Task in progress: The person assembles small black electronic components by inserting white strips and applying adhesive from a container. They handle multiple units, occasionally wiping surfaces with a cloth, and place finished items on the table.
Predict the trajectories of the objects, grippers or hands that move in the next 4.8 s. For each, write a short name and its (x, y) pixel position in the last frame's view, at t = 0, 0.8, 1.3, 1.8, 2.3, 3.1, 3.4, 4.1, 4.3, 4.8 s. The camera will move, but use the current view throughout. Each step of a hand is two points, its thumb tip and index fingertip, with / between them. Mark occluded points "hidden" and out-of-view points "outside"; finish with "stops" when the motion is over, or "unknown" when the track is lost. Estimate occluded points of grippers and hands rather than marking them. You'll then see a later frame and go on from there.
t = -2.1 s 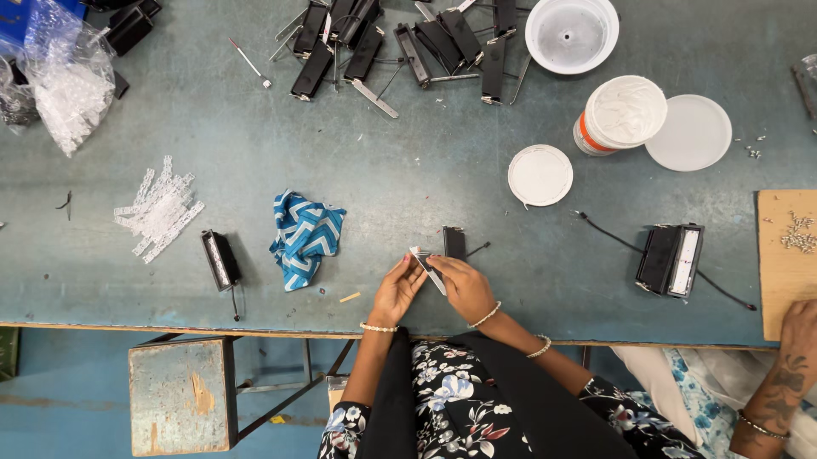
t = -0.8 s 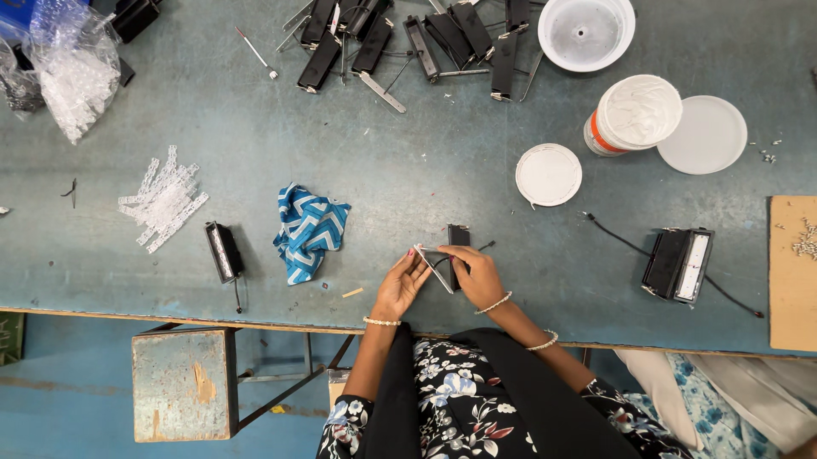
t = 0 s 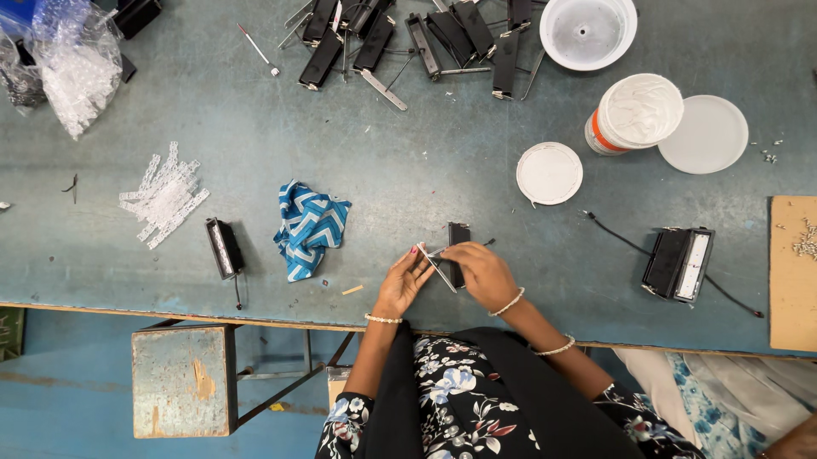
narrow white LED strip: (438, 270) (438, 272) (435, 273) (432, 273) (431, 267) (429, 241) (434, 244) stops
flat metal scraper: (440, 252) (439, 247) (441, 250) (443, 250) (462, 246) (445, 244) (444, 245) (445, 243) (444, 243) (450, 246)
left hand: (411, 252)/(420, 248) (415, 257)/(423, 248) (413, 254)/(421, 247) (415, 253)/(423, 248) (412, 252)/(416, 244) (420, 237)/(425, 227) (425, 239)/(429, 228) (434, 246)/(436, 236) (434, 247)/(436, 237) (427, 242)/(432, 234)
right hand: (463, 261)/(446, 254) (450, 251)/(440, 243) (455, 256)/(445, 248) (460, 255)/(451, 247) (473, 246)/(467, 242) (448, 240)/(450, 246) (448, 239)/(449, 245) (440, 240)/(445, 251) (438, 239)/(442, 246) (454, 239)/(457, 245)

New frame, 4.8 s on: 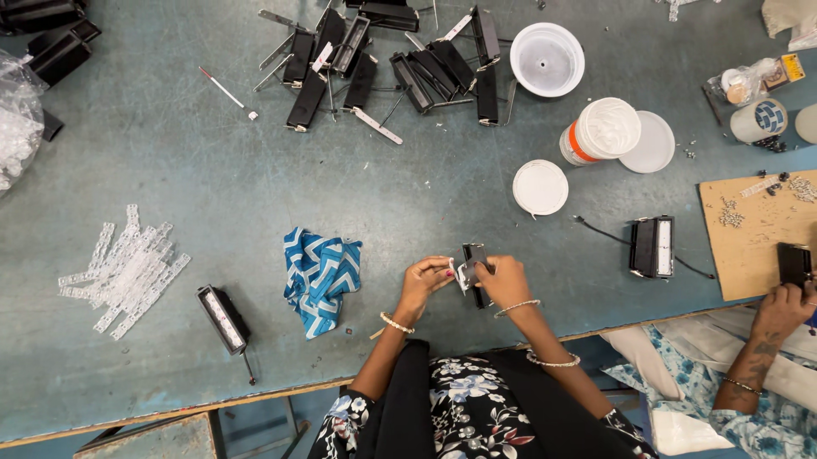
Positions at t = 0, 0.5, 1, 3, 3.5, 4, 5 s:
flat metal scraper: (472, 272) (474, 270) (472, 270) hidden hidden hidden (494, 274)

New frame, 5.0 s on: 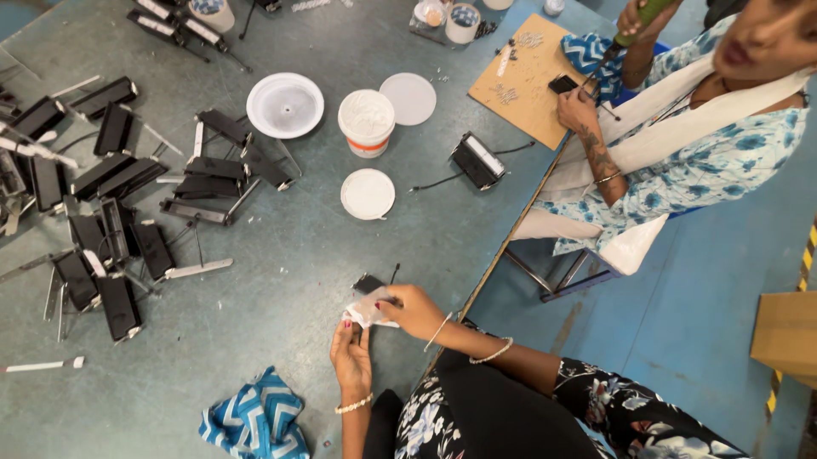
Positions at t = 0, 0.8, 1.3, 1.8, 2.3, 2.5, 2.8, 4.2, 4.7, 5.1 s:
flat metal scraper: (369, 306) (366, 322) (360, 324) (357, 328) (358, 332) (356, 332) (356, 332) (352, 323) (351, 319) (358, 322)
right hand: (381, 304)/(377, 301) (371, 320)/(367, 314) (368, 324)/(361, 316) (369, 332)/(358, 321) (367, 337)/(357, 328) (364, 338)/(355, 331) (365, 338)/(357, 333) (366, 320)/(353, 316) (368, 315)/(354, 314) (377, 317)/(362, 320)

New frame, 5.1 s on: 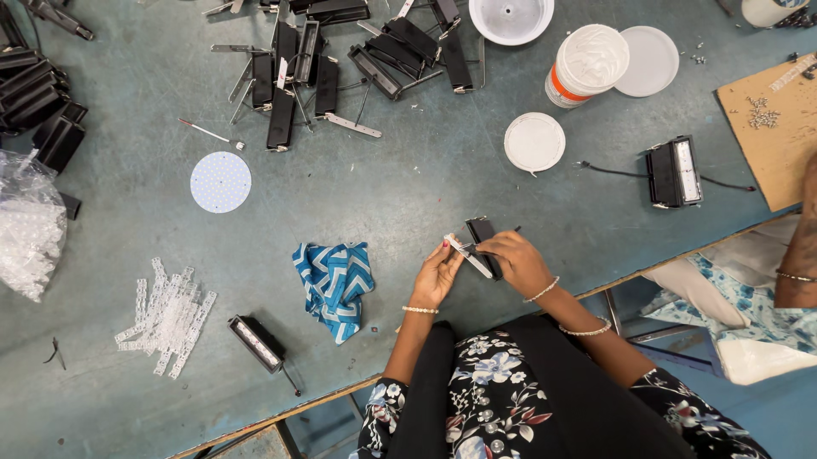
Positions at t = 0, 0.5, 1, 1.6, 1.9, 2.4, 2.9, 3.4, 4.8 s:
flat metal scraper: (475, 247) (475, 248) (490, 262) (483, 253) (484, 250) (477, 255) (483, 257) (491, 265) (496, 259)
right hand: (494, 255)/(480, 248) (495, 253)/(481, 245) (513, 268)/(503, 259) (487, 256)/(493, 253) (488, 253)/(494, 251) (483, 262)/(477, 253) (492, 264)/(488, 255) (501, 277)/(494, 266) (501, 268)/(498, 258)

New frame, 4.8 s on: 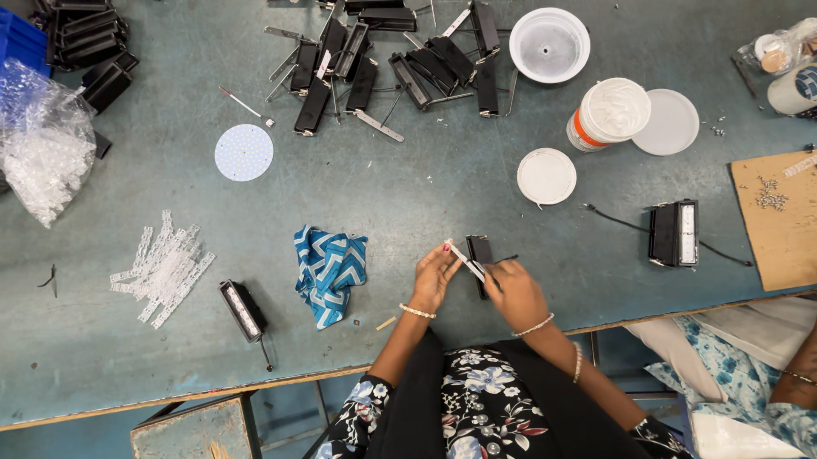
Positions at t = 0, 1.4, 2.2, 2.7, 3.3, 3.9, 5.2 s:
flat metal scraper: (483, 268) (485, 278) (477, 255) (476, 249) (488, 249) (569, 243) (570, 207)
right hand: (486, 277)/(485, 268) (486, 283)/(483, 273) (484, 263)/(486, 256) (482, 257)/(484, 252) (491, 256)/(490, 248) (572, 247)/(569, 242) (510, 274)/(510, 268)

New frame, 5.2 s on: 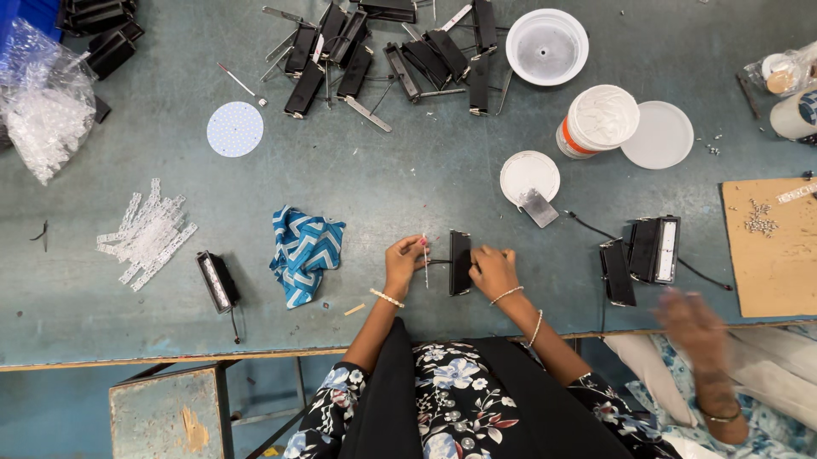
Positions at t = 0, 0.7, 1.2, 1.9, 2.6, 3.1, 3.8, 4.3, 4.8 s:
narrow white LED strip: (426, 263) (445, 259) (448, 259) (462, 263) (467, 264) (468, 267) (467, 265) hidden hidden
black light housing with cable: (460, 263) (475, 260) (474, 260) (478, 259) (478, 264) (479, 266) (478, 264) stops
left hand: (422, 240)/(425, 238) (445, 238)/(446, 238) (446, 236)/(448, 237) (459, 240)/(459, 239) (466, 244)/(466, 245) (467, 244)/(467, 246) (466, 249)/(468, 245) (461, 240)/(466, 242) (451, 234)/(456, 236)
right hand: (474, 267)/(475, 262) (491, 258)/(491, 250) (488, 260)/(494, 259) (492, 260)/(494, 257) (491, 263)/(494, 267) (494, 262)/(493, 261) (491, 264)/(494, 264) (492, 261)/(498, 260) (492, 252)/(495, 251)

